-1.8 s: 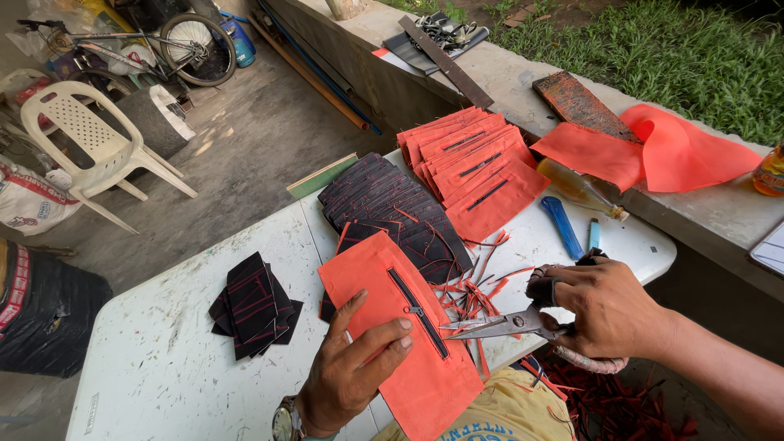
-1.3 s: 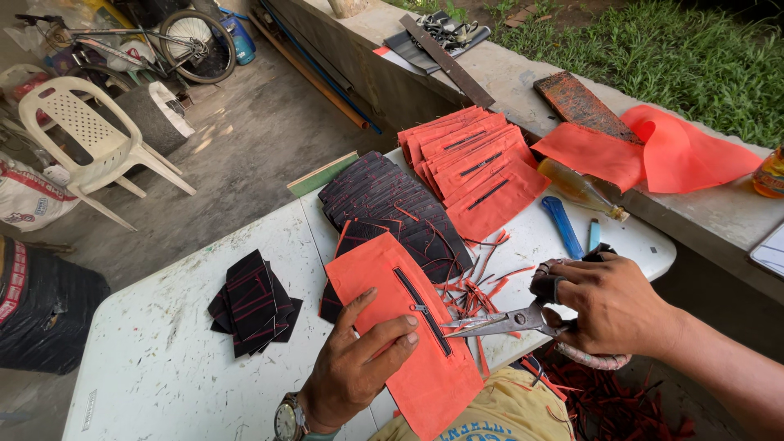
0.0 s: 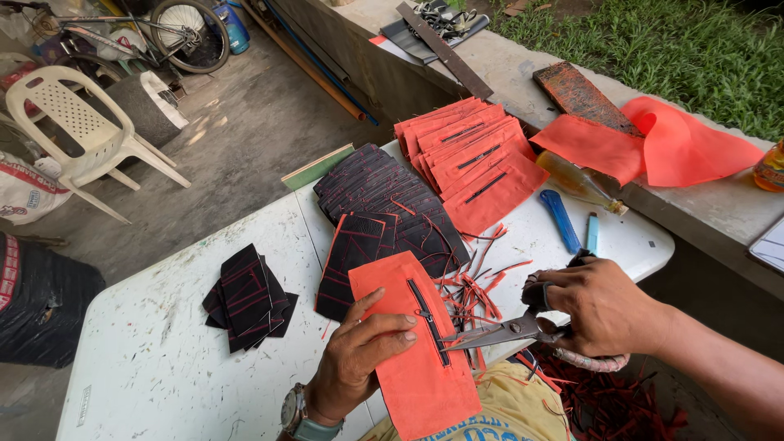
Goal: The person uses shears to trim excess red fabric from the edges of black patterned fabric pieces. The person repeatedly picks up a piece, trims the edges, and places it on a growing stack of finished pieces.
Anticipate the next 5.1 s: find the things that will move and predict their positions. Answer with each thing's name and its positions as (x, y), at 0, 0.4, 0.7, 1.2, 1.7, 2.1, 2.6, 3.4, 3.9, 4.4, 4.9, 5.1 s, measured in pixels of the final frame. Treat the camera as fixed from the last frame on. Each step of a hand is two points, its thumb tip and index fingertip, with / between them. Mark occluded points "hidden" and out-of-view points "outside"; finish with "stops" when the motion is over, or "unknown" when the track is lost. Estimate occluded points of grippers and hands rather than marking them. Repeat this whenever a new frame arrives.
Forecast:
large metal shears: (524, 327) (523, 311) (520, 324) (552, 292) (533, 280) (519, 279) (467, 292) (422, 298) (462, 251) (460, 252) (421, 310) (423, 314)
black stitched panel with red zippered lining: (414, 343) (374, 345) (371, 343) (163, 374) (180, 290) (237, 281) stops
black stitched panel with red zippered lining: (349, 251) (349, 251) (349, 251) (349, 251) (349, 251) (347, 258) (334, 278) (317, 271) (397, 288) (354, 300) (303, 286) (313, 286)
left hand: (400, 346)/(412, 339) (388, 345)/(404, 335) (394, 348)/(401, 334) (348, 326)/(334, 308) (289, 281)/(253, 266) (334, 290)/(322, 286) (400, 281)/(393, 263) (375, 269)/(366, 247) (351, 323)/(371, 282) (400, 320)/(399, 303) (379, 268)/(367, 243) (384, 272)/(358, 248)
right hand: (552, 335)/(557, 308) (549, 328)/(533, 289) (543, 330)/(541, 302) (538, 306)/(550, 286) (519, 302)/(521, 295) (520, 296)/(503, 310) (454, 314)/(457, 331) (416, 327)/(407, 311) (443, 284)/(442, 282) (430, 281)/(431, 280) (410, 343)/(408, 327) (411, 335)/(414, 323)

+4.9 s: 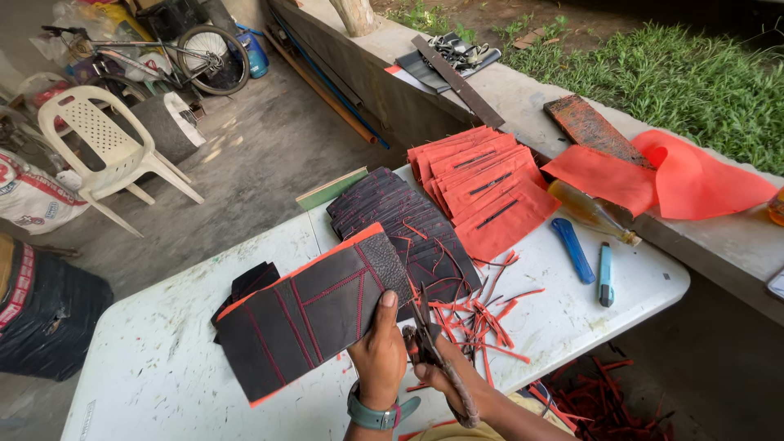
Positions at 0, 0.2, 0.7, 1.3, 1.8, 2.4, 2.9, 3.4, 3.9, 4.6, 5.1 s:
large metal shears: (426, 337) (428, 342) (428, 330) (437, 324) (448, 326) (448, 322) (447, 328) (454, 324) (454, 316) (432, 341) (437, 339)
black stitched panel with red zippered lining: (314, 315) (331, 311) (345, 301) (384, 331) (366, 351) (332, 369) (322, 377) (338, 381) (329, 378) (178, 363) (223, 353)
left hand: (386, 295)/(375, 269) (391, 298)/(365, 273) (395, 299)/(369, 271) (397, 321)/(383, 296) (402, 337)/(383, 308) (402, 329)/(395, 303) (399, 318)/(385, 292) (407, 332)/(388, 300) (390, 326)/(378, 302) (351, 308)/(355, 291) (358, 312)/(362, 301)
right hand: (415, 371)/(413, 355) (416, 363)/(419, 351) (418, 353)/(430, 361) (427, 349)/(429, 343) (434, 346)/(432, 331) (424, 351)/(422, 349) (436, 362)/(423, 330) (438, 344)/(438, 345) (440, 346)/(446, 361) (438, 382)/(421, 356) (436, 384)/(434, 375)

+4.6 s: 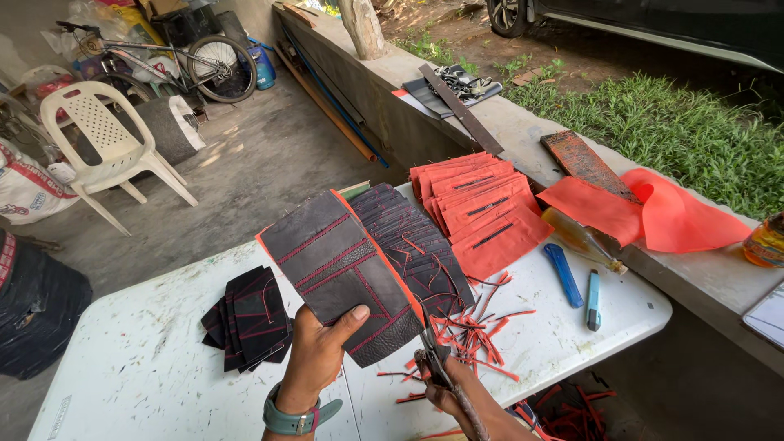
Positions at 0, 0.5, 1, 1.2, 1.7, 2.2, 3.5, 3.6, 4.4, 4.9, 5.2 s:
large metal shears: (434, 352) (437, 352) (438, 361) (441, 362) (446, 366) (449, 370) (465, 378) (456, 375) (460, 364) (481, 310) (457, 317)
black stitched panel with red zippered lining: (341, 277) (346, 283) (353, 281) (363, 295) (377, 303) (386, 330) (408, 358) (405, 363) (418, 381) (408, 388) (349, 324)
left hand: (363, 310)/(367, 295) (369, 315)/(372, 305) (372, 314)/(374, 299) (377, 325)/(381, 309) (386, 332)/(387, 307) (388, 334)/(386, 310) (404, 351)/(404, 327) (390, 337)/(387, 308) (409, 357)/(409, 331) (388, 347)/(386, 302) (405, 329)/(402, 310)
right hand: (437, 392)/(422, 366) (434, 396)/(431, 387) (435, 395)/(436, 401) (436, 398)/(438, 394) (439, 389)/(439, 395) (437, 397)/(431, 379) (430, 386)/(427, 354) (431, 382)/(429, 354) (443, 383)/(430, 366) (463, 358)/(443, 317) (421, 348)/(425, 346)

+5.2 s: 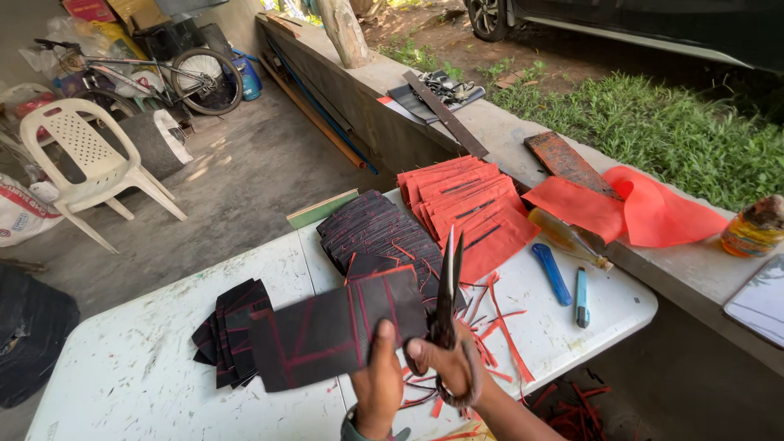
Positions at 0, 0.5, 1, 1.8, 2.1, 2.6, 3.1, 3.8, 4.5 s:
large metal shears: (446, 316) (423, 339) (426, 341) (451, 322) (431, 338) (436, 344) (436, 345) (440, 359) (431, 365)
black stitched panel with red zippered lining: (339, 328) (331, 321) (332, 325) (347, 346) (336, 333) (344, 336) (344, 336) (319, 304) (334, 306)
left hand: (395, 331)/(391, 311) (380, 311)/(370, 288) (384, 311)/(377, 290) (397, 339)/(394, 318) (390, 323)/(385, 304) (398, 326)/(393, 308) (397, 327)/(392, 307) (347, 351)/(351, 311) (357, 354)/(367, 316)
right hand: (411, 348)/(416, 347) (414, 373)/(411, 359) (420, 370)/(423, 375) (433, 336)/(438, 348) (424, 369)/(419, 357) (425, 363)/(433, 369) (424, 365)/(429, 375) (437, 395)/(427, 388) (432, 408)/(425, 387)

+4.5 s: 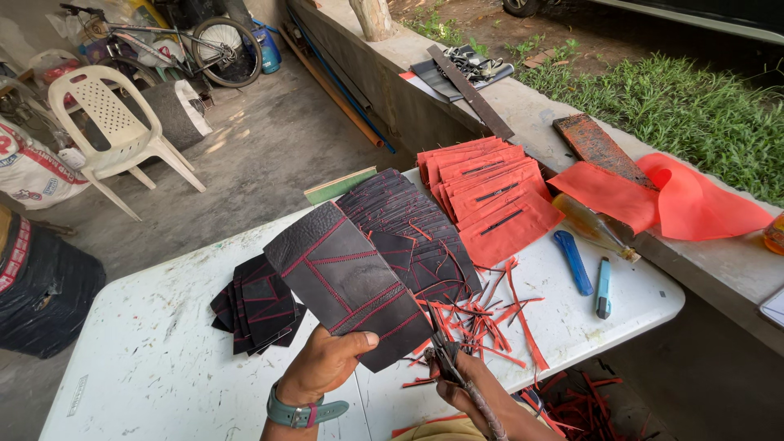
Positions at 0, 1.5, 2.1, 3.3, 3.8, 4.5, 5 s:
large metal shears: (443, 349) (451, 360) (455, 355) (459, 333) (466, 316) (487, 317) (488, 314)
black stitched panel with red zippered lining: (348, 285) (377, 303) (389, 325) (414, 347) (411, 350) (269, 326) (277, 289)
black stitched panel with red zippered lining: (392, 251) (392, 251) (392, 251) (392, 251) (392, 251) (372, 291) (382, 284)
left hand: (370, 335)/(381, 297) (374, 309)/(370, 278) (391, 322)/(386, 293) (414, 344)/(408, 308) (408, 344)/(398, 304) (359, 324)/(332, 301) (292, 324)/(272, 308)
right hand: (443, 391)/(436, 370) (439, 387)/(452, 387) (434, 374)/(436, 373) (436, 347)/(428, 332) (452, 339)/(454, 353) (472, 334)/(470, 346) (474, 330)/(474, 345)

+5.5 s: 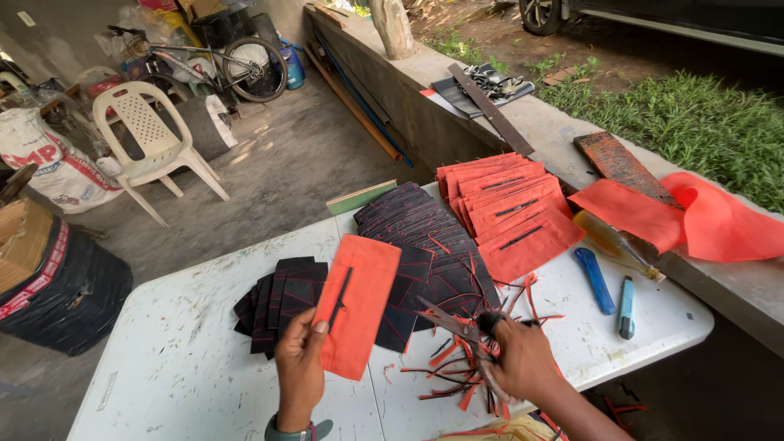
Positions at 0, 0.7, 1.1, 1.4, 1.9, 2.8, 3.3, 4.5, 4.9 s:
large metal shears: (473, 333) (529, 369) (519, 366) (514, 361) (517, 359) (495, 360) (545, 321) (560, 328) (583, 335)
black stitched panel with red zippered lining: (354, 306) (432, 402) (437, 396) (440, 395) (437, 396) (439, 400) (446, 397) (309, 301) (309, 301)
black stitched panel with red zippered lining: (404, 294) (404, 294) (404, 294) (404, 294) (404, 294) (404, 294) (404, 294) (406, 302) (465, 375)
left hand: (325, 324)/(325, 310) (444, 366)/(460, 361) (447, 351)/(445, 351) (442, 351)/(436, 353) (431, 366)/(431, 369) (434, 368)/(427, 369) (484, 356)/(469, 354) (394, 323)/(373, 313) (427, 420)/(428, 380)
right hand: (481, 356)/(481, 320) (559, 375)/(561, 360) (551, 369)/(559, 358) (536, 371)/(548, 356) (540, 360)/(552, 352) (519, 361)/(533, 352) (562, 327)/(568, 324) (566, 343)/(589, 341) (594, 348)/(599, 337)

